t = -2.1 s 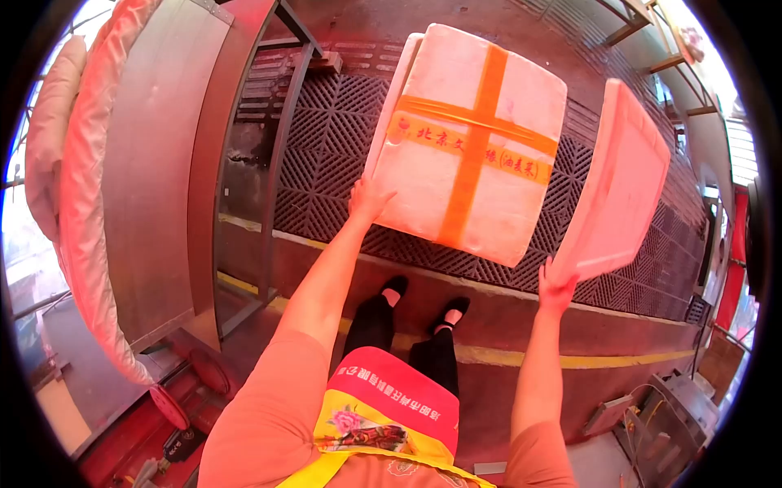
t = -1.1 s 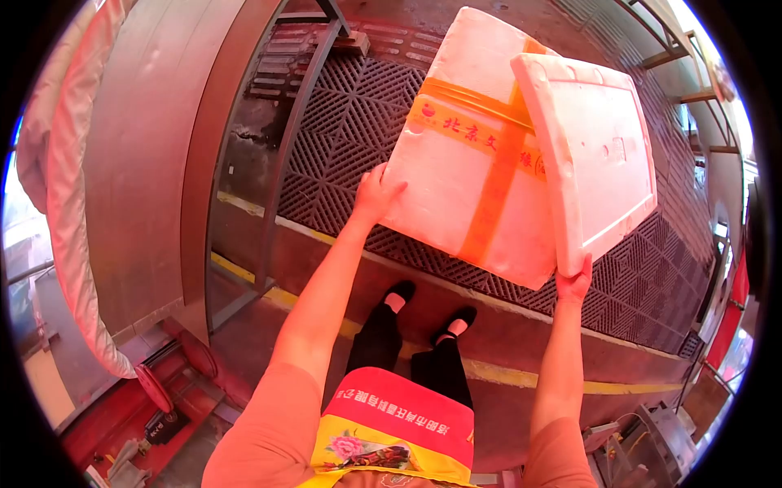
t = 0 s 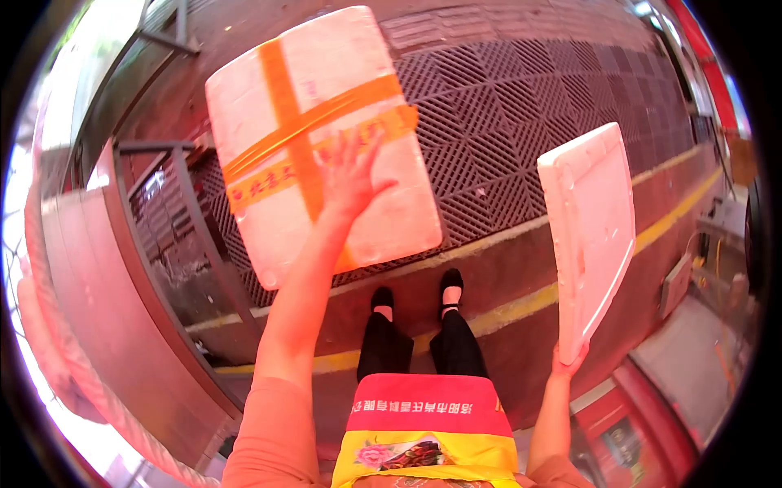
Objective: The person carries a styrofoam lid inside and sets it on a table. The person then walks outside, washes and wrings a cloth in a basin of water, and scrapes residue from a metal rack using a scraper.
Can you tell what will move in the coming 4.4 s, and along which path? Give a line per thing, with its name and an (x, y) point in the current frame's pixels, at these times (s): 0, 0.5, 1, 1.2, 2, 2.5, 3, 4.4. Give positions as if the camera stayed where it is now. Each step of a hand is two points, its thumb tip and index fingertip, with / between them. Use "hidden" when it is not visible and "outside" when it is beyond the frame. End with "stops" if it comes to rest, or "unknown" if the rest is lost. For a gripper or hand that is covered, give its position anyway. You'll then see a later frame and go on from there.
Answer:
plain white styrofoam lid: (591, 232) (538, 235) (532, 226) (552, 230) (612, 396) (526, 470) outside outside
left hand: (394, 182)/(380, 134) (393, 178)/(380, 131) (384, 170)/(375, 124) (394, 174)/(377, 127) (395, 324)/(388, 282) (554, 406)/(562, 389) outside outside
right hand: (587, 341)/(581, 328) (564, 347)/(554, 334) (572, 347)/(560, 332) (581, 355)/(569, 340) (561, 460)/(560, 451) outside/(475, 487) outside outside

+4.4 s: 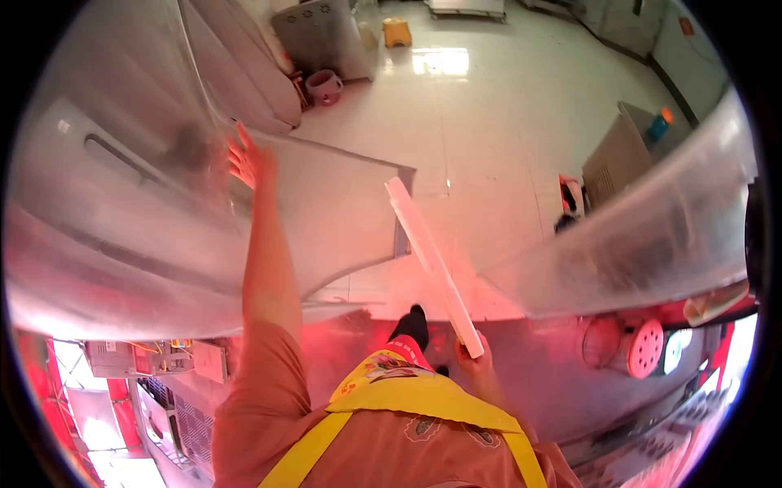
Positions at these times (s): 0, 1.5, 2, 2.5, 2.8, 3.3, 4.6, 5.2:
plain white styrofoam lid: (433, 262) (528, 3) (597, 12) (651, 56) (673, 83) (681, 114) (681, 112) (686, 103)
clear plastic door curtain panel: (208, 195) (679, 307) stops
clear plastic door curtain panel: (635, 238) (610, 70) stops
left hand: (268, 146)/(237, 123) (407, 67)/(407, 68) (481, 72)/(481, 73) (490, 48)/(490, 50) (547, 38)/(547, 39) (569, 52)/(568, 54) (659, 111)/(657, 111) (655, 110)/(654, 113)
right hand: (475, 332)/(468, 329) (539, 58)/(540, 61) (596, 49)/(597, 51) (639, 64)/(640, 68) (657, 86)/(658, 91) (663, 124)/(662, 132) (656, 93)/(670, 96) (671, 126)/(680, 130)

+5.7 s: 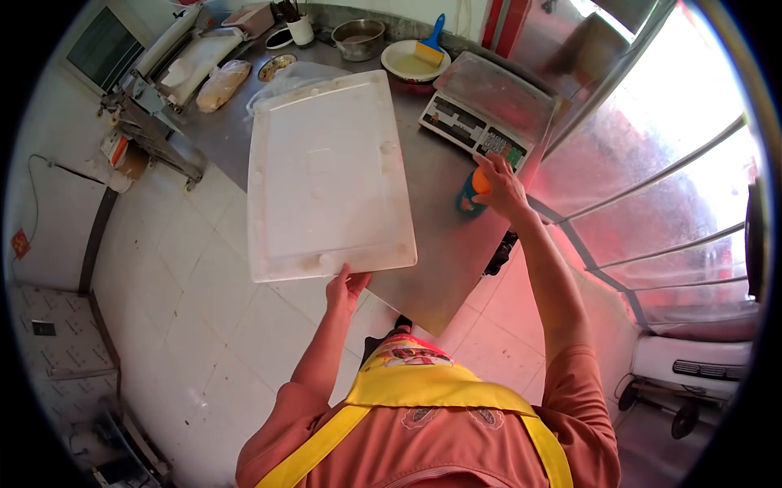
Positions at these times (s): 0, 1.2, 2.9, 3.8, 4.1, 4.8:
plain white styrofoam lid: (328, 173) (637, 276) hidden hidden hidden hidden
blue bottle with orange cap: (475, 192) (632, 260) hidden hidden hidden hidden
clear plastic door curtain panel: (641, 159) (641, 159) (721, 290) hidden hidden hidden
clear plastic door curtain panel: (696, 268) (696, 268) (626, 151) hidden hidden hidden
left hand: (348, 265)/(355, 268) (649, 330)/(645, 329) (623, 146)/(616, 148) (672, 136)/(671, 136) (677, 141)/(676, 142) (682, 164)/(681, 163)
right hand: (480, 199)/(477, 157) (632, 349)/(629, 348) (674, 263)/(672, 270) (691, 219)/(691, 220) (691, 224)/(689, 225) (697, 210)/(697, 214)

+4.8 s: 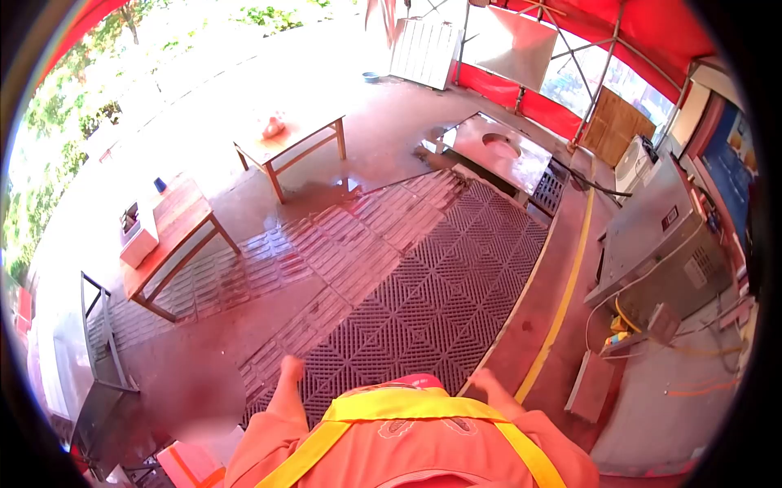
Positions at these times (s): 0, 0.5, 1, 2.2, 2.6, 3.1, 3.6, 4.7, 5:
left hand: (306, 363)/(303, 367) (327, 228)/(325, 233) (328, 152)/(325, 155) (376, 53)/(375, 55) (369, 67)/(367, 68) (377, 50)/(377, 52) (375, 48)/(374, 48) (373, 46)/(374, 48) (367, 52)/(368, 54)
right hand: (465, 381)/(472, 378) (454, 207)/(455, 211) (415, 141)/(416, 142) (417, 69)/(417, 70) (410, 60)/(411, 59) (398, 49)/(396, 51) (394, 47)/(394, 47) stops

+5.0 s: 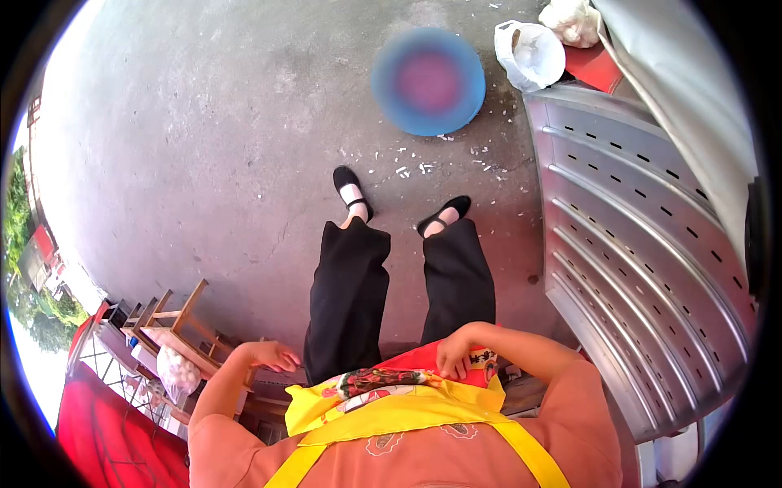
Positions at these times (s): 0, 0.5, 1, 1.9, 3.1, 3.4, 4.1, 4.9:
blue plastic basin: (428, 83) (431, 83) (430, 86) (412, 103) stops
purple cloth: (428, 83) (428, 83) (428, 77) (423, 92) (409, 107) (416, 95) (420, 127) (445, 101)
left hand: (292, 368)/(299, 364) (419, 135)/(419, 121) (404, 132)/(419, 120) (403, 98)/(400, 95) (402, 96)/(415, 91) (407, 93)/(419, 83) (415, 82)/(433, 91) (431, 96)/(458, 112)
right hand: (444, 376)/(447, 378) (427, 130)/(432, 113) (418, 100)/(419, 82) (401, 107)/(401, 102) (414, 109)/(415, 94) (418, 93)/(421, 76) (421, 165)/(407, 146) (446, 76)/(445, 75)

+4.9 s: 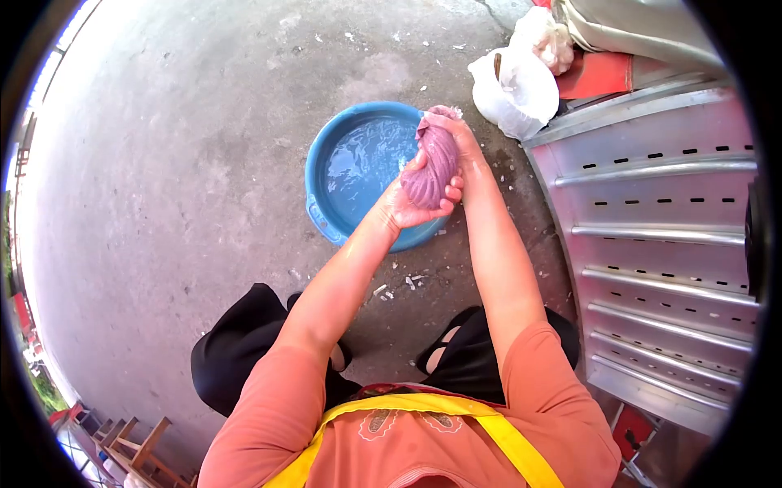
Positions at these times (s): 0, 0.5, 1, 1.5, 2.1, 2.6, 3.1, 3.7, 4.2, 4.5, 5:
purple cloth: (431, 161) (423, 157) (428, 133) (429, 146) (441, 143) (440, 142) (440, 145) (432, 143) (424, 149) (420, 152) (414, 122)
left hand: (411, 146)/(459, 167) (435, 159)/(433, 159) (401, 110)/(444, 118) (440, 180)/(425, 159) (418, 119)/(464, 156) (422, 120)/(455, 140) (448, 143)/(453, 146) (446, 176)/(432, 156) (440, 178)/(420, 159) (437, 180)/(413, 161) (443, 147)/(409, 106)
right hand: (428, 115)/(425, 116) (449, 100)/(414, 107) (440, 111)/(430, 86) (412, 121)/(420, 120) (509, 108)/(436, 71) (448, 110)/(434, 92) (437, 109)/(436, 110) (416, 121)/(420, 125) (410, 129)/(413, 131) (404, 132)/(407, 138) (413, 88)/(403, 86)

